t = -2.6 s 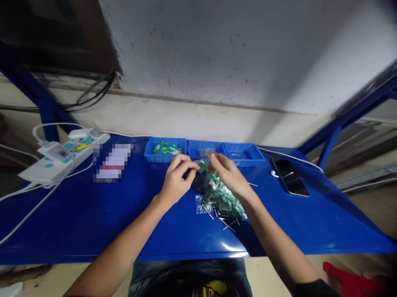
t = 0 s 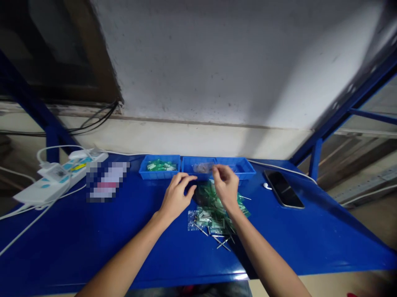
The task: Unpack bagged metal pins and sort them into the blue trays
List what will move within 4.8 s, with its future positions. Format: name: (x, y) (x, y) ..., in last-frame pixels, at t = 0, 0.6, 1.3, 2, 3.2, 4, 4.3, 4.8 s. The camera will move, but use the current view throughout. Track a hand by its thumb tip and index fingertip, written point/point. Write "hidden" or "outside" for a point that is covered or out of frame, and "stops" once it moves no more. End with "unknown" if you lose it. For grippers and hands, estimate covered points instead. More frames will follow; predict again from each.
small green bag: hidden hidden hidden hidden (194, 173) (159, 151) hidden hidden
small clear plastic bag: hidden (189, 189) (202, 172) (207, 169) hidden hidden hidden hidden
left hand: (195, 185)/(197, 179) (184, 190)/(187, 184) (197, 187)/(204, 181) (203, 195)/(200, 190) (190, 177)/(192, 175) (158, 158)/(157, 152) (195, 183)/(195, 176) (197, 189)/(198, 188)
right hand: (214, 167)/(211, 167) (199, 181)/(196, 180) (209, 174)/(208, 167) (215, 172)/(211, 170) (200, 182)/(196, 180) (213, 175)/(208, 167) (216, 184)/(217, 173) (203, 189)/(203, 185)

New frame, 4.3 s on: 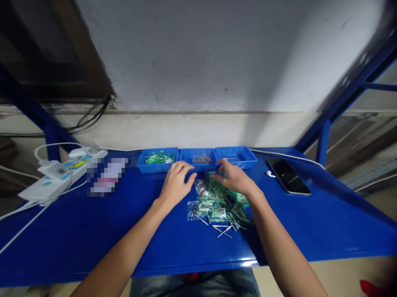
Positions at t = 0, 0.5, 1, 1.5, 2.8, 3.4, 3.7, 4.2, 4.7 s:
small clear plastic bag: hidden (198, 180) (197, 170) (206, 162) hidden hidden hidden hidden hidden
small clear plastic bag: hidden hidden hidden hidden (198, 165) (199, 162) (205, 155) hidden hidden
small clear plastic bag: hidden hidden hidden hidden hidden hidden hidden (196, 172) (230, 141)
left hand: (192, 175)/(192, 168) (194, 181)/(196, 181) (193, 172)/(195, 176) (193, 185)/(193, 183) (194, 171)/(198, 175) (192, 172)/(195, 170) (199, 190)/(196, 182) (189, 176)/(194, 180) (197, 187)/(195, 178)
right hand: (214, 175)/(215, 165) (201, 181)/(200, 177) (206, 169)/(206, 172) (216, 165)/(214, 166) (204, 170)/(205, 164) (199, 172)/(199, 169) (215, 162)/(210, 154) (198, 170)/(198, 168) (229, 154)/(225, 146)

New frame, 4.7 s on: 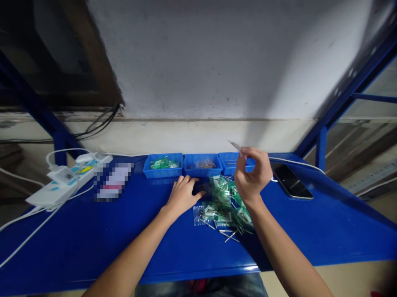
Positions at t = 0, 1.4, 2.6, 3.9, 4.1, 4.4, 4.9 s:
small clear plastic bag: (198, 215) (198, 215) (195, 193) hidden hidden hidden hidden
left hand: (203, 191)/(200, 183) (202, 190)/(202, 185) (190, 196)/(195, 190) (203, 196)/(207, 196) (205, 196)/(207, 194) (197, 193)/(202, 193) (195, 191)/(196, 184)
right hand: (234, 159)/(230, 151) (209, 177)/(204, 172) (205, 174)/(204, 166) (210, 172)/(208, 167) (213, 170)/(211, 168) (216, 169)/(213, 168) (207, 175)/(205, 174)

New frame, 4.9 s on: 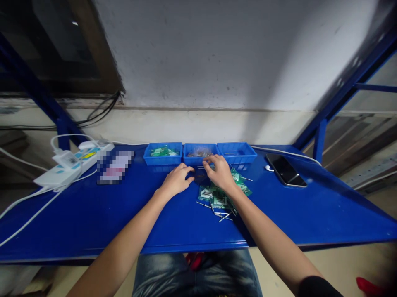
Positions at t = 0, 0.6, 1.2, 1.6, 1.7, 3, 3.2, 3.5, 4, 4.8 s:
pile of green bags and metal pins: (224, 195) (224, 195) (224, 195) (224, 195) (224, 195) (221, 190) (220, 189) (217, 189) (216, 187) (218, 184)
small clear plastic bag: hidden (200, 163) (234, 132) hidden hidden hidden hidden hidden hidden hidden
left hand: (193, 178)/(194, 172) (195, 166)/(196, 165) (186, 174)/(185, 172) (190, 169)/(193, 171) (191, 167)/(194, 169) (211, 202)/(214, 180) (203, 193)/(205, 181) (203, 194)/(203, 181) (204, 184)/(209, 183) (194, 165)/(198, 163)
right hand: (205, 162)/(203, 162) (202, 160)/(201, 163) (233, 140)/(229, 137) (208, 161)/(207, 157) (204, 168)/(201, 165) (226, 167)/(222, 169) (224, 170)/(220, 172) (219, 171)/(215, 173) (214, 195)/(213, 190) (204, 178)/(200, 180)

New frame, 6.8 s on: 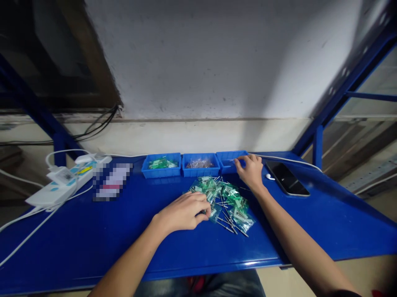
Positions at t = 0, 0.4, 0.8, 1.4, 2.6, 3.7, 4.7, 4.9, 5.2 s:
metal pin: hidden hidden hidden hidden hidden (200, 180) (228, 160) (231, 160) hidden
metal pin: hidden hidden (203, 218) (203, 218) (203, 218) (203, 218) (207, 220) (207, 220) (200, 185)
left hand: (207, 218)/(206, 221) (211, 210)/(211, 214) (209, 207)/(209, 211) (208, 207)/(208, 210) (208, 206)/(209, 209) (197, 180)/(196, 182) (207, 219)/(200, 217) (205, 222)/(202, 221) (202, 190)/(201, 193)
right hand: (236, 160)/(237, 160) (269, 165)/(276, 163) (267, 170)/(280, 170) (268, 171)/(279, 170) (266, 169)/(278, 168) (205, 184)/(204, 187) (233, 160)/(234, 165) (235, 162)/(238, 160) (213, 178)/(211, 176)

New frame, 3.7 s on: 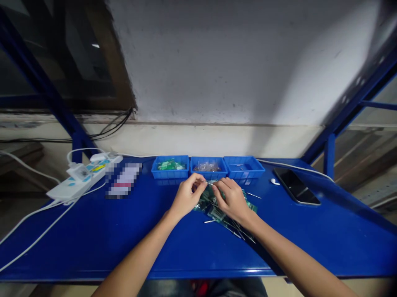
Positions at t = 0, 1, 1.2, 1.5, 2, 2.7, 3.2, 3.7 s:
metal pin: (209, 183) (237, 165) (239, 165) hidden hidden hidden hidden hidden
metal pin: (210, 221) (215, 223) (215, 223) (209, 188) (212, 184) (213, 186) (213, 185) (240, 172)
left hand: (206, 183)/(206, 185) (215, 222)/(208, 219) (213, 225)/(210, 224) (212, 193)/(210, 196) (209, 185)/(211, 185) (207, 187)/(211, 184) (208, 189)/(208, 196) (211, 198)/(208, 204)
right hand: (214, 187)/(213, 191) (242, 166)/(243, 170) (244, 167)/(246, 165) (222, 182)/(220, 179) (217, 188)/(215, 191) (216, 190)/(219, 200) (219, 187)/(217, 190) (240, 172)/(245, 185)

